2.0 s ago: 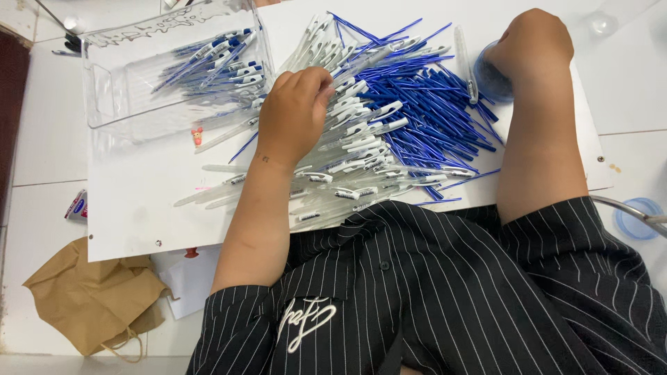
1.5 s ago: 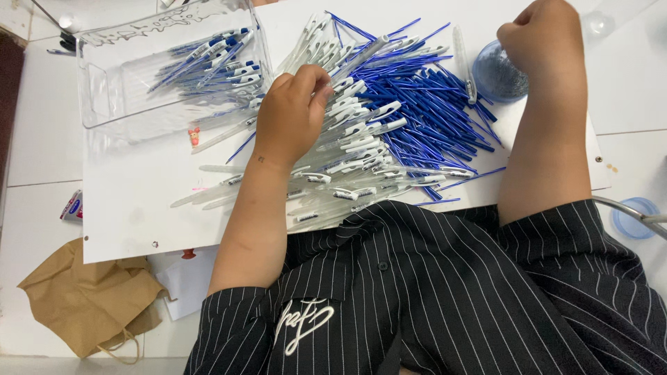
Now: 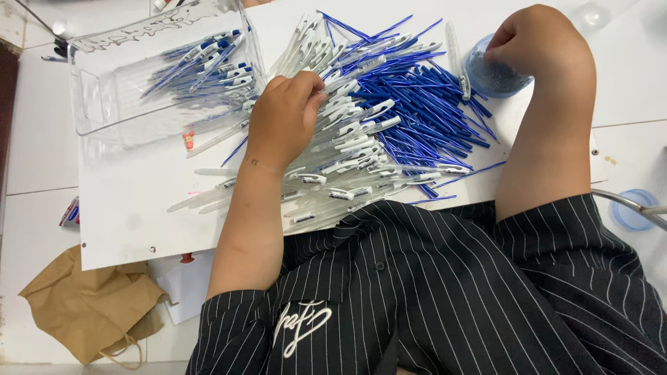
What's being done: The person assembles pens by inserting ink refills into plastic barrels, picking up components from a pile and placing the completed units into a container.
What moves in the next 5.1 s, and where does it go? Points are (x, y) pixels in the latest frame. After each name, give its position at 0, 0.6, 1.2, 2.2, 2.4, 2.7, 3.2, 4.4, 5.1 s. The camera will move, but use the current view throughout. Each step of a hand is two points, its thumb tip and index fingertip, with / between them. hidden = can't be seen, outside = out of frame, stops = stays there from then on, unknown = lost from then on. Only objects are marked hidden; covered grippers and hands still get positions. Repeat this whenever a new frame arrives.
clear pen barrel with white clip: (346, 77) (346, 81) (351, 76) (352, 70) (346, 66) (346, 67) (345, 65) (338, 59) (344, 65)
thin blue ink refill: hidden hidden hidden hidden hidden hidden (446, 14) (344, 52) (348, 62)
small metal spring: hidden hidden (415, 44) (401, 44) hidden hidden hidden hidden hidden
left hand: (320, 97)/(318, 94) (320, 97)/(318, 95) (326, 95)/(332, 83) (323, 94)/(327, 85) stops
right hand: (492, 58)/(491, 57) (495, 46)/(503, 46) (420, 42)/(421, 47) (404, 40)/(406, 50) (409, 54)/(409, 44) (417, 48)/(415, 46) (495, 8)/(498, 19) (402, 73)/(395, 67) (400, 66)/(397, 63)

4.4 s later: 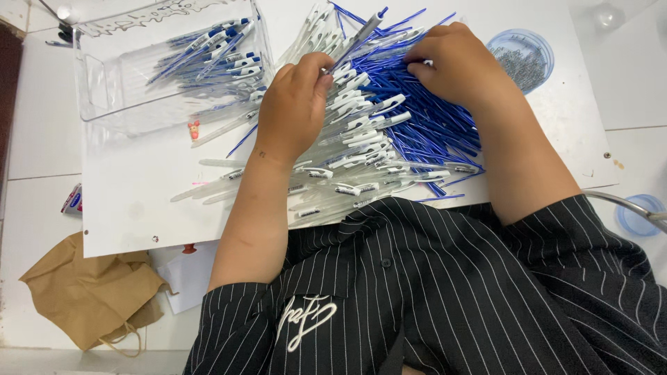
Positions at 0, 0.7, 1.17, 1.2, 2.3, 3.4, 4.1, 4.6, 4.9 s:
clear pen barrel with white clip: (349, 49) (354, 56) (354, 59) (354, 58) (357, 65) (357, 71) (364, 76) stops
dark blue pen plunger: hidden hidden (421, 27) (421, 28) (409, 45) (416, 43) (413, 56) (410, 59) hidden
left hand: (326, 79)/(329, 71) (329, 84)/(332, 75) (327, 82)/(333, 74) (327, 82)/(333, 73) (325, 81)/(338, 76) (325, 82)/(332, 85) (332, 89)/(342, 92) (332, 92)/(343, 97) (334, 91)/(345, 100)
right hand: (412, 66)/(405, 60) (411, 59)/(408, 56) (442, 25)/(436, 20) (440, 27)/(434, 21) (428, 41)/(421, 42) (440, 30)/(437, 42) (425, 45)/(426, 57) (421, 47)/(417, 60) (411, 55)/(416, 60)

